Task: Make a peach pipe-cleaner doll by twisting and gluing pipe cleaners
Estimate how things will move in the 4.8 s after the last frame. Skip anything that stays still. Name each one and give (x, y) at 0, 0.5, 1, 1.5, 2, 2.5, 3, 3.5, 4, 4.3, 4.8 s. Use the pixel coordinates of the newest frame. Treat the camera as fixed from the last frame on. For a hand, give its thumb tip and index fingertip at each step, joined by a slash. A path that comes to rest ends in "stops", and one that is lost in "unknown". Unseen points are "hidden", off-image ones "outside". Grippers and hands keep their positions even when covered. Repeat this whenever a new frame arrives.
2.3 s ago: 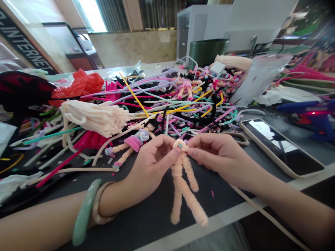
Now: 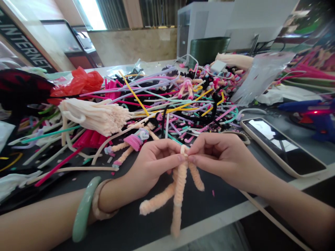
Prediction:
right hand: (188, 157)/(192, 162) (189, 161)/(200, 165) (189, 159)/(197, 164) (188, 160)/(195, 163) (188, 164)/(193, 168) (189, 164)/(194, 168) (189, 165)/(195, 168) (187, 161)/(192, 164) (185, 169)/(197, 168) (186, 171)/(197, 160) (186, 169)/(191, 165)

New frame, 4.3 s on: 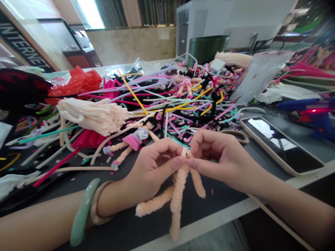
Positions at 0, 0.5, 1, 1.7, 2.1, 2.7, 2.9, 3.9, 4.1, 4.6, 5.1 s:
peach pipe-cleaner doll: (179, 184) (178, 183) (178, 182) (178, 181) (177, 182) (175, 181) (173, 178) (174, 180) (175, 181) (176, 180) (183, 180)
left hand: (189, 157)/(186, 161) (186, 156)/(185, 161) (186, 155)/(184, 159) (188, 157)/(186, 160) (188, 155)/(185, 161) (186, 154)/(184, 158) (181, 148)/(180, 155) (181, 149)/(180, 155) (180, 150)/(181, 156) (181, 150)/(182, 158) (181, 153)/(178, 154)
right hand: (185, 170)/(196, 159) (185, 168)/(191, 164) (186, 162)/(192, 167) (187, 158)/(191, 165) (186, 159)/(186, 163) (188, 160)/(189, 162) (186, 157)/(188, 160) (184, 164)/(184, 162) (185, 165)/(184, 162) (186, 161)/(181, 160) (188, 162)/(187, 160)

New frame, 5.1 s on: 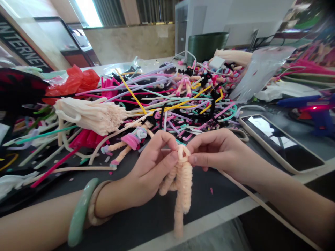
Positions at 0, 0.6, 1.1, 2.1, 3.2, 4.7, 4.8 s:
right hand: (186, 161)/(185, 159) (185, 155)/(186, 155) (184, 155)/(184, 154) (187, 152)/(184, 151) (186, 157)/(187, 157) stops

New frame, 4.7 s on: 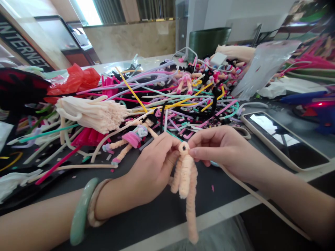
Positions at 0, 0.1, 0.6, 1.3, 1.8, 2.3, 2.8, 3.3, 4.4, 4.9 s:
peach pipe-cleaner doll: (186, 178) (186, 177) (183, 179) (181, 183) (177, 181) (173, 176) (175, 177) (177, 175) (182, 176) (182, 174)
left hand: (179, 149)/(182, 154) (180, 150)/(183, 152) (186, 154)/(186, 152) (186, 154)/(180, 159) (182, 150)/(177, 156) (178, 143)/(173, 150) (180, 145)/(177, 149) (182, 144)/(180, 148) (180, 153)/(185, 154) (176, 153)/(187, 145)
right hand: (187, 154)/(187, 157) (187, 153)/(188, 155) (186, 155)/(189, 157) (184, 161)/(190, 161) (184, 162)/(191, 161) (184, 159)/(189, 160) (184, 154)/(185, 153) (186, 153)/(183, 152) (187, 156)/(186, 152) (190, 152)/(188, 148)

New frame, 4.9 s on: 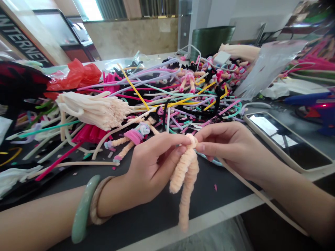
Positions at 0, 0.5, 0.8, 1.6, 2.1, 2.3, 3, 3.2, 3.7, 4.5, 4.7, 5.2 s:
peach pipe-cleaner doll: (187, 172) (189, 178) (187, 180) (193, 176) (195, 175) (194, 175) (191, 174) (191, 173) (188, 172) (184, 178) (186, 176) (185, 174)
left hand: (181, 151)/(193, 143) (184, 159)/(187, 159) (181, 159)/(188, 160) (183, 152)/(189, 156) (189, 149)/(194, 154) (190, 149)/(194, 153) (193, 151)/(191, 154) (191, 150)/(190, 155) (189, 147)/(187, 151) (189, 148)/(188, 154) (188, 146)/(189, 152) (185, 143)/(185, 150)
right hand: (195, 150)/(193, 146) (193, 159)/(194, 153) (194, 162)/(194, 158) (196, 155)/(192, 152) (195, 151)/(191, 150) (192, 155)/(192, 154) (191, 156)/(190, 154) (192, 156)/(192, 154) (193, 159)/(197, 161) (192, 160)/(188, 158) (192, 156)/(188, 154) (193, 152)/(193, 153)

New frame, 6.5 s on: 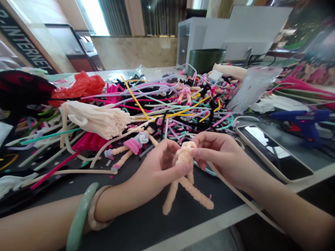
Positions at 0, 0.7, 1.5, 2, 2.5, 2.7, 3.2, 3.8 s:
peach pipe-cleaner doll: (184, 171) (178, 175) (176, 190) (177, 188) (178, 194) (178, 194) (177, 195) (175, 186)
blue hot glue gun: (302, 122) (302, 122) (302, 122) (302, 122) (302, 122) (309, 119) (334, 111) (314, 123)
left hand: (192, 165)/(184, 154) (189, 174)/(192, 164) (203, 183)/(192, 189) (200, 184)/(189, 181) (203, 193)/(189, 185) (203, 194)/(190, 186) (204, 195)/(191, 187) (196, 184)/(187, 177)
right hand: (190, 153)/(193, 153) (183, 165)/(192, 156) (180, 169)/(192, 163) (273, 129)/(281, 130) unknown

